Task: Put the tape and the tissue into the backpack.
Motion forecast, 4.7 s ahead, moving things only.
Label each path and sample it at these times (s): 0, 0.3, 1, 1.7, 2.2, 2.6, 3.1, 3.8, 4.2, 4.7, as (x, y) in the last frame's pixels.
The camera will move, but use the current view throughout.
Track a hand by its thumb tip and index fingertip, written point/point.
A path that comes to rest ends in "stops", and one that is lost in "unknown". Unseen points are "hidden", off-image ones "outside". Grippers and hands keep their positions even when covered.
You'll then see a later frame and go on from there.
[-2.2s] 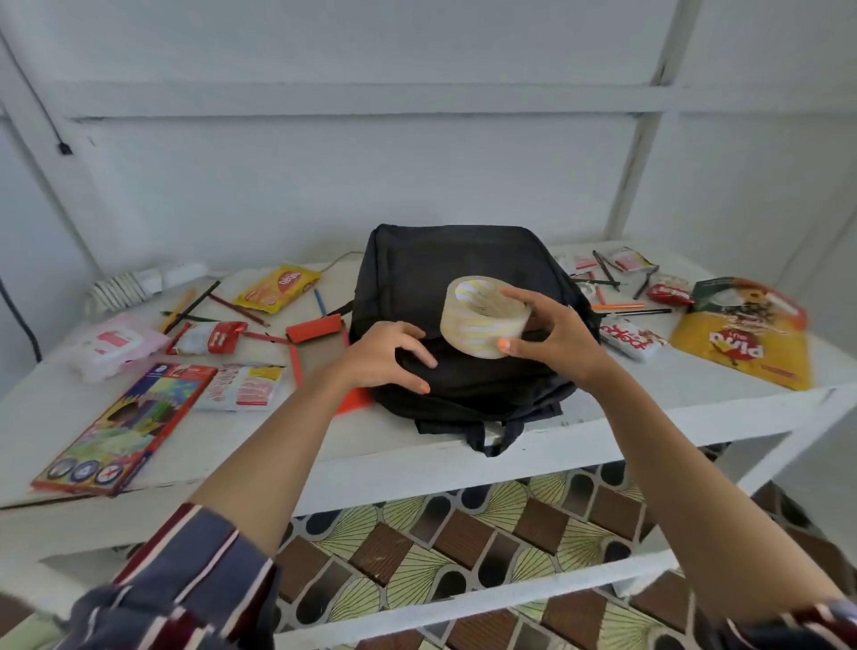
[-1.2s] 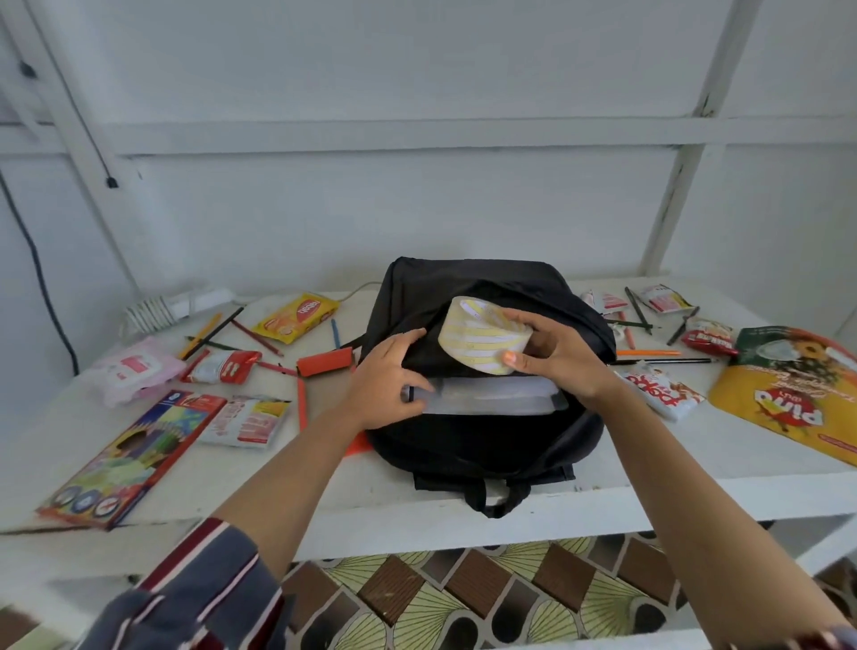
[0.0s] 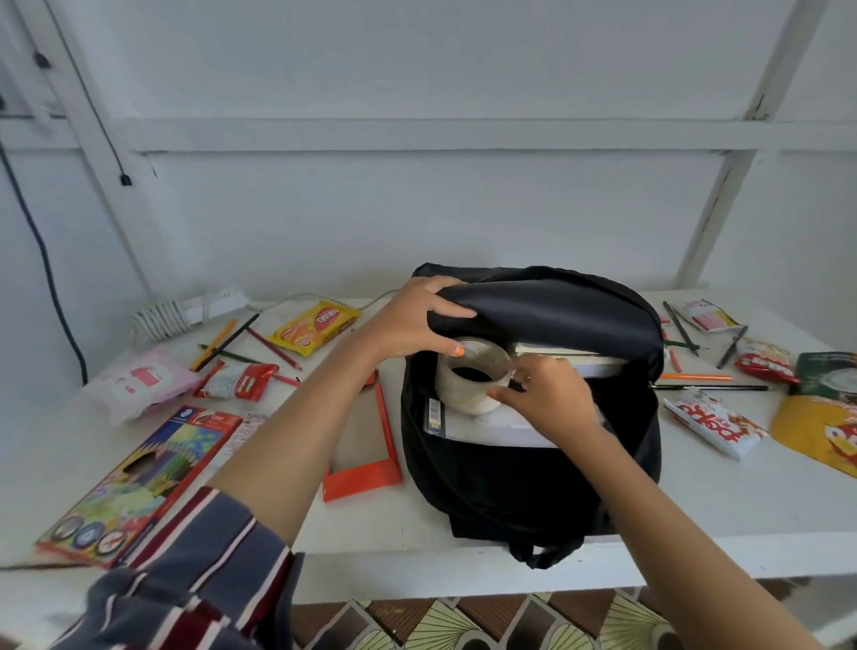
roll of clear tape: (473, 375) (473, 363) (471, 347) hidden hidden hidden hidden hidden hidden hidden
black backpack: (533, 399) (532, 400) (530, 401) (531, 400) (535, 392) (536, 358) stops
pink tissue pack: (141, 382) (141, 382) (141, 382) (141, 382) (141, 382) (141, 382) (145, 379) (160, 387) (149, 367) (263, 382)
left hand: (462, 346)/(473, 308) (460, 343)/(474, 307) (460, 338)/(475, 304) (461, 370)/(474, 346) (443, 389)/(457, 375) (283, 378)/(299, 367) (102, 404)/(97, 385) (121, 403)/(117, 373) (114, 395)/(115, 353) (236, 424)/(237, 365)
right hand: (486, 388)/(503, 369) (469, 421)/(465, 385) (462, 380)/(457, 361) (462, 403)/(448, 384) (429, 450)/(409, 421) (294, 431)/(276, 401) (168, 389)/(164, 367) (138, 386)/(150, 362) (132, 365)/(140, 340) (259, 401)/(266, 371)

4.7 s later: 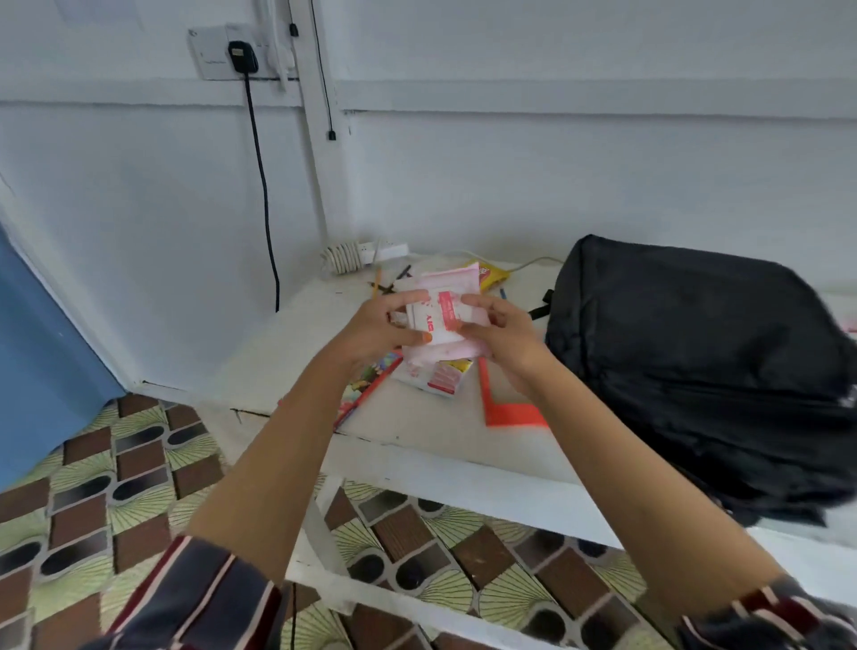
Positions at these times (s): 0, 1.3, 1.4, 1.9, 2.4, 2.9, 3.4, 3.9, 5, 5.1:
black backpack: (703, 369) (715, 362) (717, 366) (723, 359) (723, 370) (721, 365) (722, 365) (717, 357) (707, 364) (707, 362)
pink tissue pack: (441, 315) (760, 444) (760, 455) (739, 473) (638, 368) (625, 358) (624, 343) (626, 338) (612, 339) (614, 336)
left hand: (431, 341)/(432, 294) (622, 423)/(633, 400) (622, 416)/(636, 395) (647, 339)/(662, 326) (661, 236)/(670, 222) (663, 226)/(673, 216) (664, 222)/(672, 212) (658, 209)/(671, 204) (650, 269)/(681, 221) (651, 266)/(681, 215)
right hand: (453, 325)/(457, 302) (841, 469)/(803, 420) (843, 471)/(807, 427) (799, 469)/(773, 433) (666, 371)/(670, 361) (615, 400)/(634, 357) (598, 384)/(609, 339) (603, 381)/(614, 335) (598, 376)/(607, 330) (600, 368)/(609, 322)

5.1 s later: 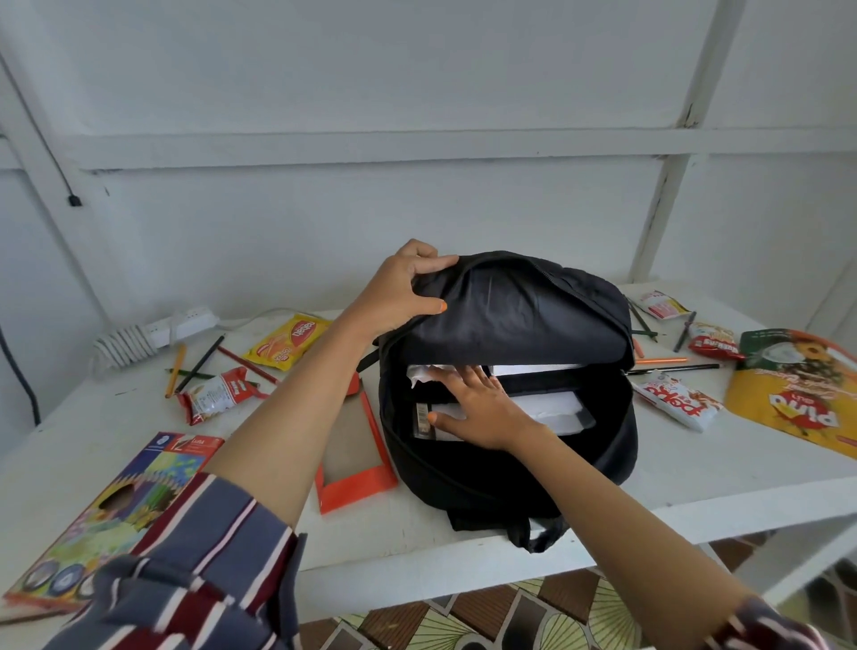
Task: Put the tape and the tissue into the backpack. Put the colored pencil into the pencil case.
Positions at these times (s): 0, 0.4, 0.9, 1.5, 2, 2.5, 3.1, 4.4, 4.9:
black backpack: (508, 385) (506, 380) (505, 376) (503, 377) (503, 382) (504, 402) (498, 375) (520, 367) (520, 367)
orange cardboard pencil tray: (351, 445) (351, 445) (351, 445) (351, 445) (351, 445) (351, 445) (351, 445) (355, 443) (315, 399)
left hand: (442, 305)/(456, 255) (438, 283)/(448, 237) (434, 271)/(442, 229) (433, 273)/(439, 231) (444, 287)/(451, 243) (487, 377)/(484, 378) (477, 484)/(480, 445) (320, 422)/(323, 388) (281, 375)/(286, 345)
right hand: (427, 412)/(427, 361) (421, 408)/(425, 360) (422, 411)/(428, 362) (430, 410)/(428, 361) (440, 422)/(435, 366) (532, 384)/(503, 348) (511, 450)/(501, 419) (353, 395)/(343, 390) (336, 348)/(324, 329)

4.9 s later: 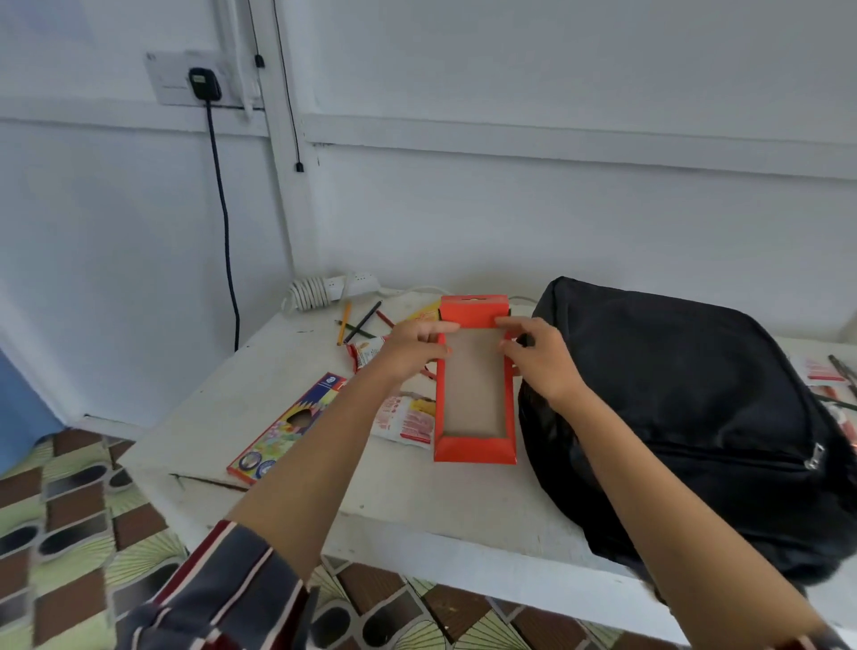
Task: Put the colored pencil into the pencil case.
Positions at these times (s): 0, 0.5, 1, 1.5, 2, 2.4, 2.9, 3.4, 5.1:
orange cardboard pencil tray: (475, 382) (409, 380) (404, 325) (401, 303) (385, 311) (393, 310) (399, 315) (382, 311) (271, 350)
colored pencil box sleeve: (287, 430) (315, 439) (294, 416) (297, 408) (295, 409) (299, 409) (303, 409) (304, 415) (283, 449)
left hand: (447, 351)/(455, 324) (347, 379)/(324, 346) (323, 422)/(317, 336) (326, 410)/(310, 327) (327, 406)/(310, 334) (333, 407)/(315, 330) (336, 412)/(321, 334) (340, 415)/(323, 339) (232, 359)/(255, 367)
right hand: (505, 339)/(495, 318) (450, 358)/(444, 333) (443, 329)/(452, 312) (438, 310)/(451, 295) (424, 312)/(431, 295) (433, 307)/(438, 291) (440, 316)/(443, 300) (416, 299)/(426, 270) (301, 358)/(302, 341)

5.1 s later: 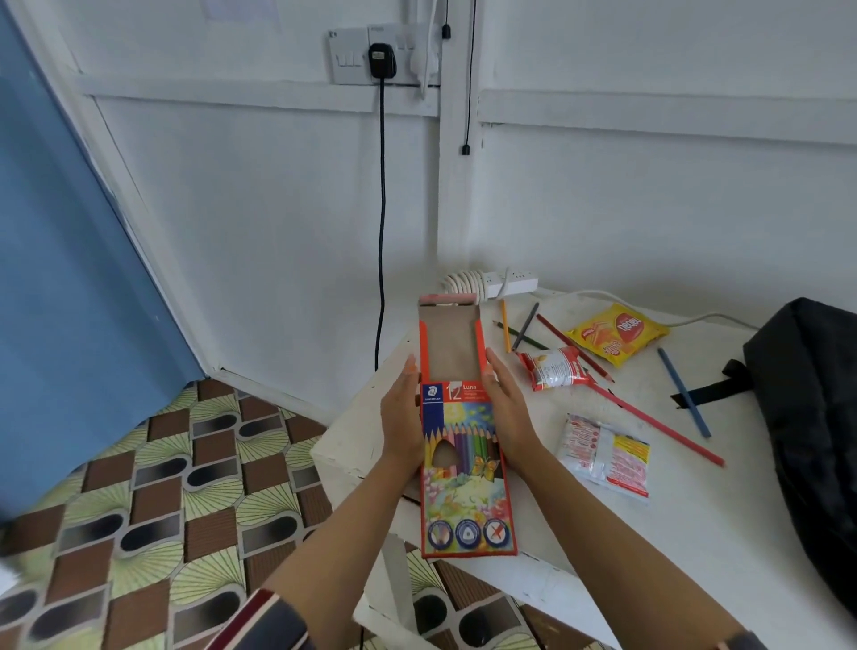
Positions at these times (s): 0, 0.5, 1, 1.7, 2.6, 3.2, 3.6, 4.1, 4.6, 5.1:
orange cardboard pencil tray: (451, 355) (455, 357) (453, 359) (452, 363) (454, 368) (457, 379) (464, 376) stops
yellow-orange pencil: (505, 324) (505, 324) (505, 324) (505, 324) (505, 324) (505, 324) (505, 324) (505, 324) (510, 319) (496, 293)
black pencil: (525, 327) (525, 327) (525, 327) (525, 327) (525, 327) (525, 327) (525, 327) (525, 327) (521, 322) (526, 301)
right hand: (484, 369)/(480, 348) (495, 372)/(486, 378) (497, 371)/(479, 361) (491, 371)/(476, 368) (497, 371)/(488, 391) (486, 394)/(487, 385) (499, 350)/(498, 346) (536, 314)/(535, 307) (517, 324)/(521, 317) (530, 307)/(526, 300)

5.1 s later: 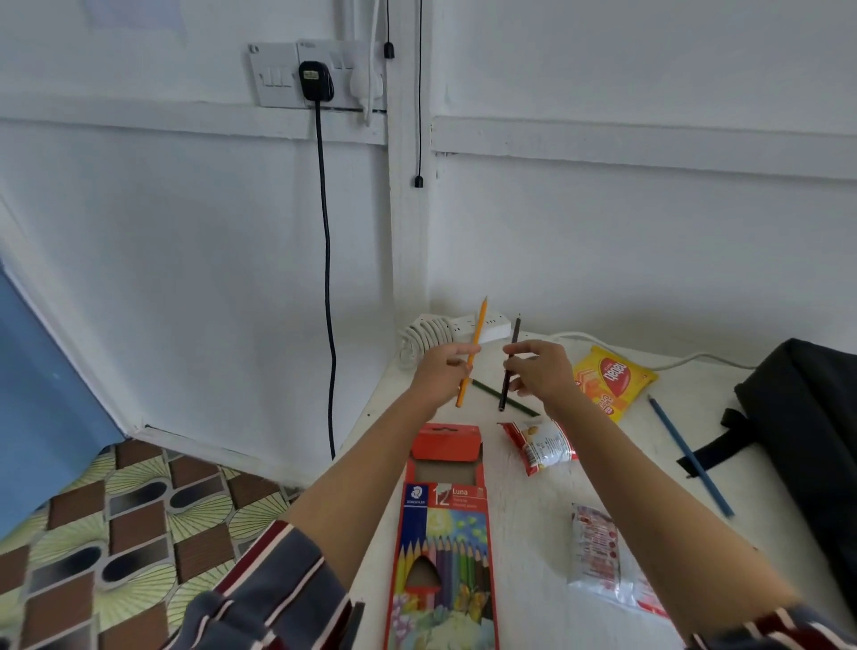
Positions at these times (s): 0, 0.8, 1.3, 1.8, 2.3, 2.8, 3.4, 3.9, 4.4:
orange cardboard pencil tray: (446, 457) (446, 447) stops
yellow-orange pencil: (471, 352) (436, 377) (439, 370) (423, 371) (408, 371) (412, 367) (435, 383) (446, 382) (447, 384)
black pencil: (509, 363) (480, 413) (475, 403) (467, 399) (468, 395) (466, 403) (461, 432) (459, 429) (468, 445)
left hand: (463, 365)/(478, 348) (451, 452)/(433, 393) (442, 452)/(428, 388) (445, 432)/(428, 382) (443, 408)/(417, 374) (438, 389)/(418, 368) (437, 393)/(441, 388) (441, 412)/(447, 398) (442, 418)/(450, 401)
right hand: (510, 364)/(505, 355) (466, 441)/(468, 403) (462, 432)/(465, 395) (457, 435)/(457, 395) (452, 429)/(455, 393) (456, 429)/(461, 377) (457, 440)/(458, 414) (443, 460)/(445, 414) (455, 486)/(452, 422)

